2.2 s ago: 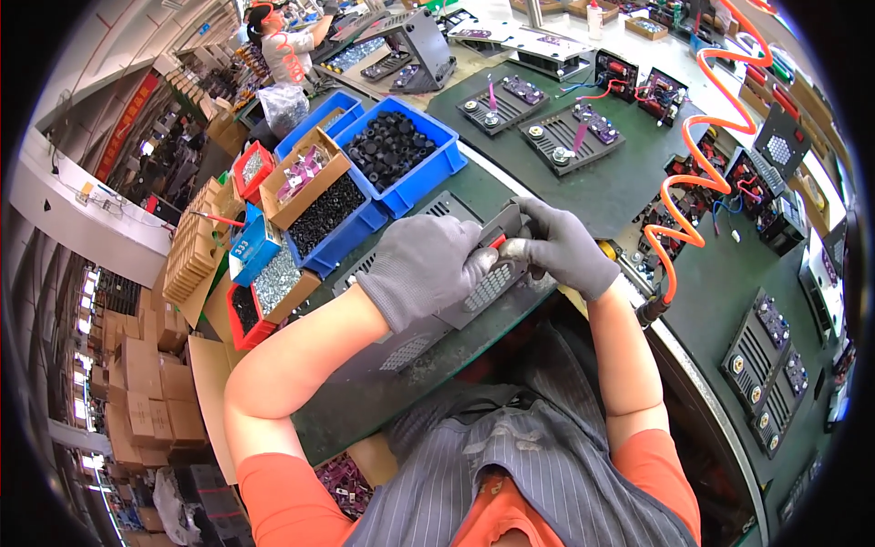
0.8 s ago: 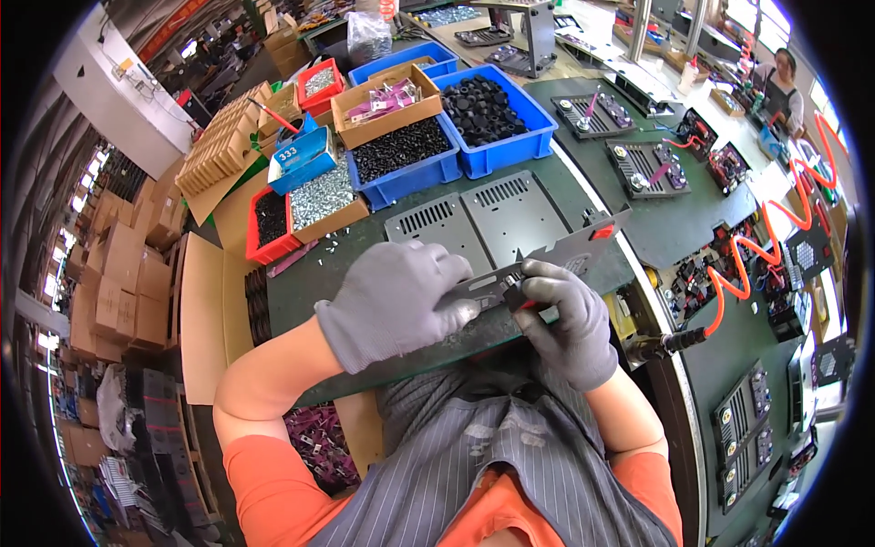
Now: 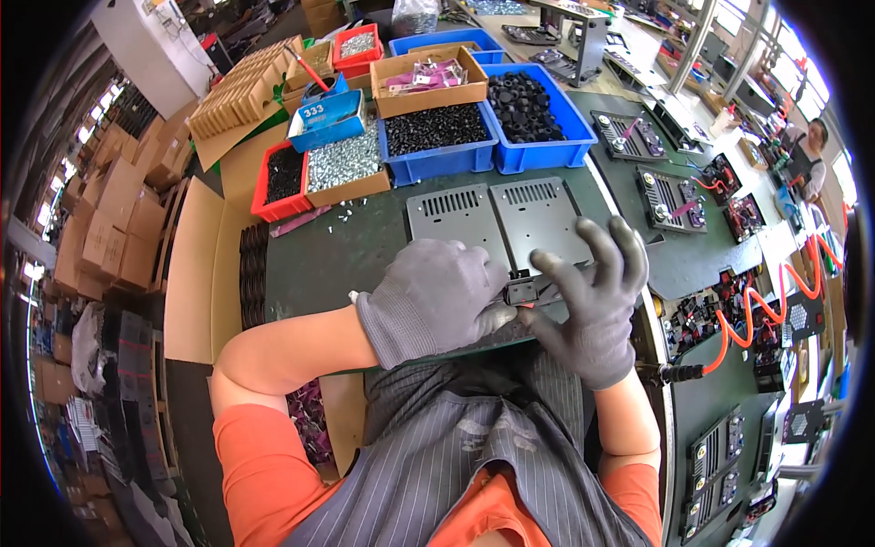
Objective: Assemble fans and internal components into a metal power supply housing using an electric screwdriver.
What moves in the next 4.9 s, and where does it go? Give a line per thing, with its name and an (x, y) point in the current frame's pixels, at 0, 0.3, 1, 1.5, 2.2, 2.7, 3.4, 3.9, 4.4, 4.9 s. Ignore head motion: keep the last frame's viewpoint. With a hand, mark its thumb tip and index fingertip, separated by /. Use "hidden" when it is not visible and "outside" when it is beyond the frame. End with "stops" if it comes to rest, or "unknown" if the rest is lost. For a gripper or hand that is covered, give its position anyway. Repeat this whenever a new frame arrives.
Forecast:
black square cooling fan: hidden hidden hidden hidden hidden (249, 255) (567, 247) stops
power screwdriver with orange coiled hose: (656, 373) (656, 373) (656, 373) (656, 373) (656, 373) (656, 373) (656, 373) (651, 386) (649, 388) (660, 409)
left hand: (508, 316)/(480, 282) (518, 302)/(495, 286) (401, 277)/(390, 258) (279, 338)/(270, 340) (278, 348)/(265, 344) (246, 253)/(255, 239) (460, 228)/(453, 214) (437, 148)/(421, 138) (422, 144)/(426, 145) (397, 114)/(409, 108)
right hand: (541, 307)/(555, 258) (539, 303)/(534, 243) (576, 270)/(560, 234) (591, 275)/(573, 235) (573, 283)/(575, 234) (565, 302)/(548, 248) (736, 369)/(726, 360) (645, 386)/(650, 379) (645, 392)/(633, 384) (661, 438)/(654, 409)

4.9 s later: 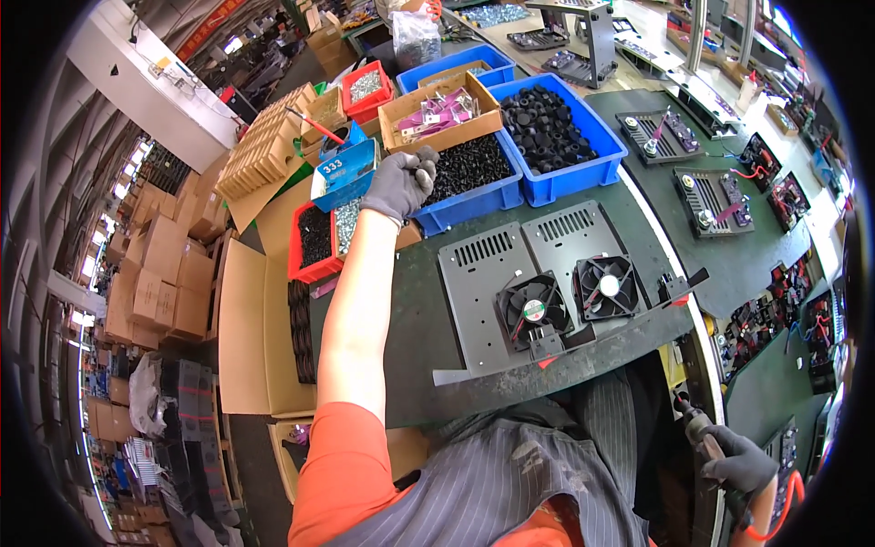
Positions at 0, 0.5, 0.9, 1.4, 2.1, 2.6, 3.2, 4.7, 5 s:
gray L-shaped metal housing: (597, 276) (597, 276) (597, 276) (597, 276) (597, 276) (597, 276) (597, 276) (622, 324) (609, 299)
black square cooling fan: (607, 287) (607, 287) (607, 287) (607, 287) (607, 287) (607, 287) (609, 285) (628, 323) (618, 315)
black square cooling fan: (533, 310) (533, 310) (533, 310) (533, 310) (550, 318) (544, 314) (491, 287) stops
power screwdriver with orange coiled hose: (708, 444) (631, 432) (598, 460) (615, 456) (685, 406) (685, 407) (689, 411) (700, 415) (691, 413)
handful of small black screws: (417, 170) (481, 284) (540, 399) (578, 393) hidden hidden hidden hidden hidden
left hand: (418, 157)/(429, 149) (420, 356)/(438, 351) (540, 374)/(560, 381) (585, 371)/(592, 377) (564, 296)/(569, 273) (564, 312)/(576, 284) (576, 316)/(581, 294) (654, 307)/(641, 313) (601, 272)/(605, 278)
right hand: (709, 473)/(705, 439) (636, 456)/(626, 428) (592, 510)/(595, 462) (608, 502)/(617, 449) (670, 455)/(676, 407) (673, 452)/(677, 407) (677, 454)/(678, 411) (684, 452)/(687, 415) (672, 459)/(678, 410)

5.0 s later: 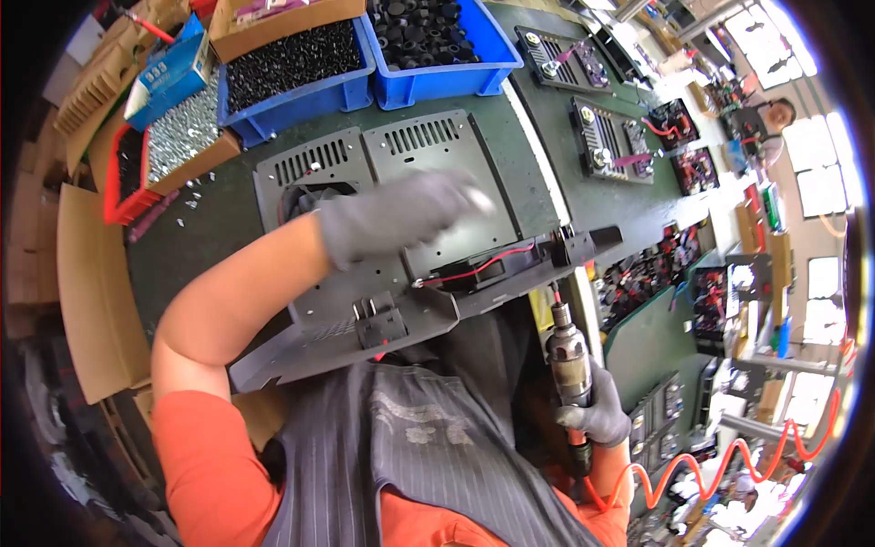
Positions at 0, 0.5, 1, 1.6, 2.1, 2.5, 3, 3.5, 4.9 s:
gray L-shaped metal housing: (472, 246) (472, 246) (472, 246) (472, 246) (488, 245) (485, 236) (489, 238) (482, 232) (482, 232)
power screwdriver with orange coiled hose: (570, 366) (480, 378) (466, 414) (476, 411) (500, 392) (498, 388) (496, 386) (498, 395) (482, 414)
handful of small black screws: hidden hidden (393, 345) (423, 342) hidden hidden hidden hidden (423, 336)
left hand: (468, 203)/(471, 209) (249, 361)/(268, 341) (394, 313)/(419, 326) (440, 338)/(441, 337) (448, 285)/(450, 222) (441, 290)/(426, 234) (437, 280)/(416, 254) (466, 420)/(461, 386) (437, 316)/(423, 343)
right hand: (555, 422)/(556, 362) (473, 414)/(473, 374) (467, 467)/(458, 411) (477, 463)/(468, 412) (498, 445)/(485, 390) (495, 444)/(484, 385) (493, 439)/(481, 387) (496, 450)/(485, 391) (484, 466)/(475, 411)

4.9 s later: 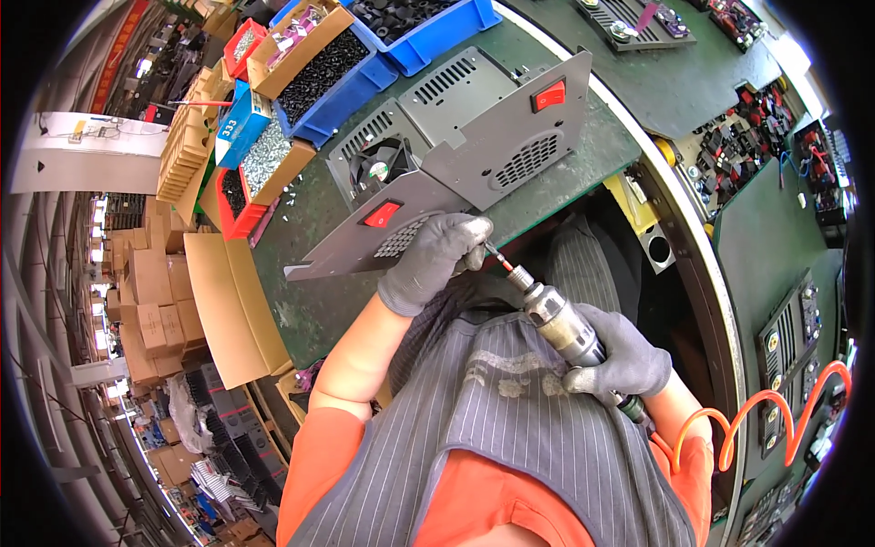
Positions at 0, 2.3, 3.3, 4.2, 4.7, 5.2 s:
power screwdriver with orange coiled hose: (563, 328) (564, 321) (615, 249) (582, 291) (551, 334) (569, 313)
handful of small black screws: (480, 246) (491, 241) hidden hidden (471, 267) hidden
left hand: (487, 222)/(484, 254) (480, 219)/(508, 215) (514, 144)/(500, 131) (473, 241)/(500, 243) (465, 239)/(492, 246) (408, 279)/(395, 270)
right hand: (565, 392)/(560, 329) (563, 376)/(557, 321) (612, 286)/(607, 243) (580, 334)/(576, 293) (549, 392)/(548, 335) (575, 365)/(566, 314)

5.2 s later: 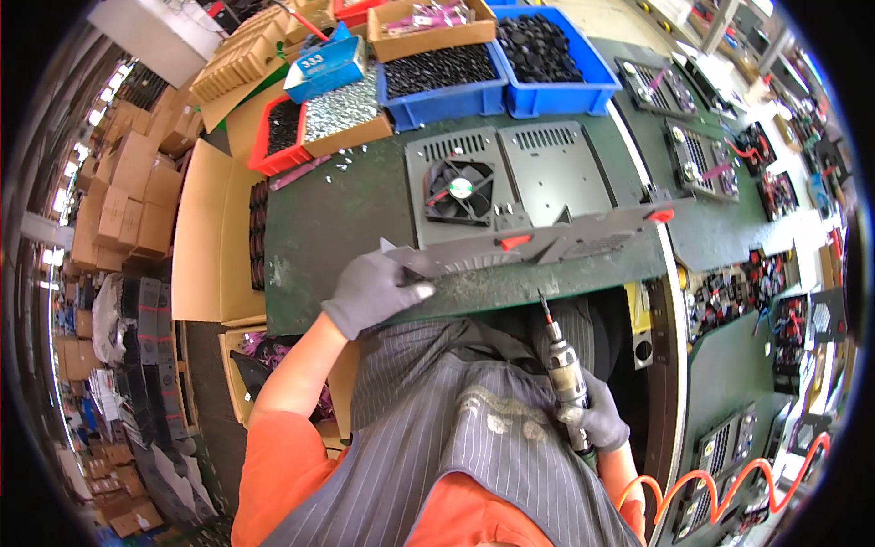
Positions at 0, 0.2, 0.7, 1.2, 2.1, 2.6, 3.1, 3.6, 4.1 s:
gray L-shaped metal housing: (465, 226) (484, 227) (495, 224) (495, 224) (491, 244) (487, 218) (487, 218) (487, 218) (494, 220)
black square cooling fan: (461, 191) (461, 191) (485, 187) (501, 256) (502, 247) (503, 243) (503, 243) hidden hidden
power screwdriver with orange coiled hose: (566, 376) (570, 377) (585, 376) (606, 360) (613, 363) (600, 357) (508, 382) (506, 388) (538, 380)
handful of small black screws: hidden hidden hidden hidden hidden (460, 219) (428, 304) (447, 311) hidden
left hand: (438, 294)/(425, 280) (460, 289)/(460, 270) (455, 218)/(462, 196) (520, 242)/(510, 247) (548, 239)/(535, 253) (476, 208)/(494, 209) (427, 278)/(451, 274) (444, 293)/(465, 306) (474, 301)/(454, 275)
right hand: (561, 420)/(558, 376) (569, 413)/(563, 378) (577, 423)/(578, 374) (591, 414)/(599, 360) (603, 410)/(606, 370) (584, 415)/(592, 352) (504, 431)/(501, 384) (502, 433)/(500, 390) (529, 437)/(526, 380)

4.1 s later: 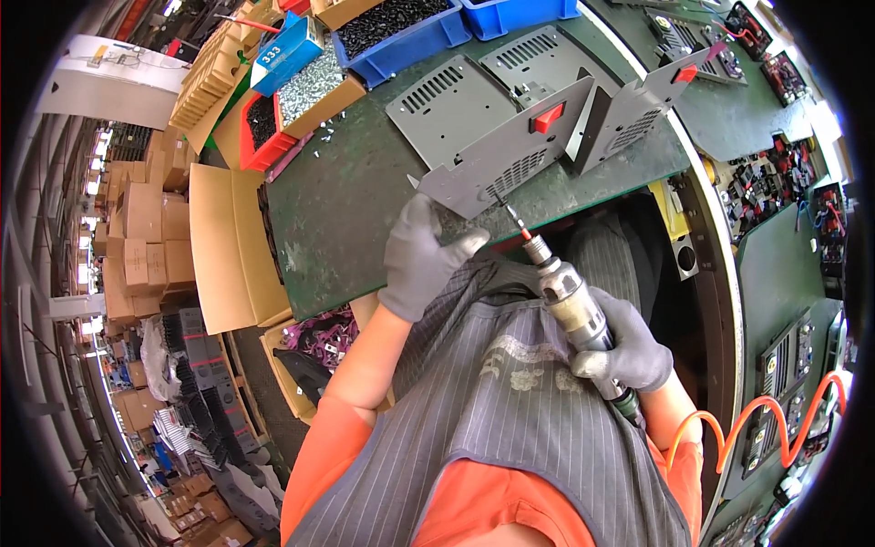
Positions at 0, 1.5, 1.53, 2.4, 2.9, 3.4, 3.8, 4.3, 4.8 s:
power screwdriver with orange coiled hose: (573, 306) (537, 311) (535, 311) (557, 310) (546, 287) (546, 310) (550, 320) (561, 318) (597, 262)
handful of small black screws: hidden hidden hidden hidden hidden (450, 241) (474, 249) (488, 246) hidden
left hand: (488, 234)/(461, 212) (410, 201)/(437, 196) (414, 201)/(441, 199) (457, 244)/(467, 243) (453, 190)/(460, 180) (436, 227)/(460, 223) (461, 232)/(487, 234) (491, 226)/(500, 239) (488, 220)/(473, 180)
right hand: (574, 374)/(561, 309) (538, 366)/(535, 316) (536, 365)/(532, 316) (553, 362)/(551, 309) (543, 330)/(542, 285) (548, 365)/(546, 306) (552, 379)/(543, 316) (565, 380)/(553, 315) (593, 307)/(592, 264)

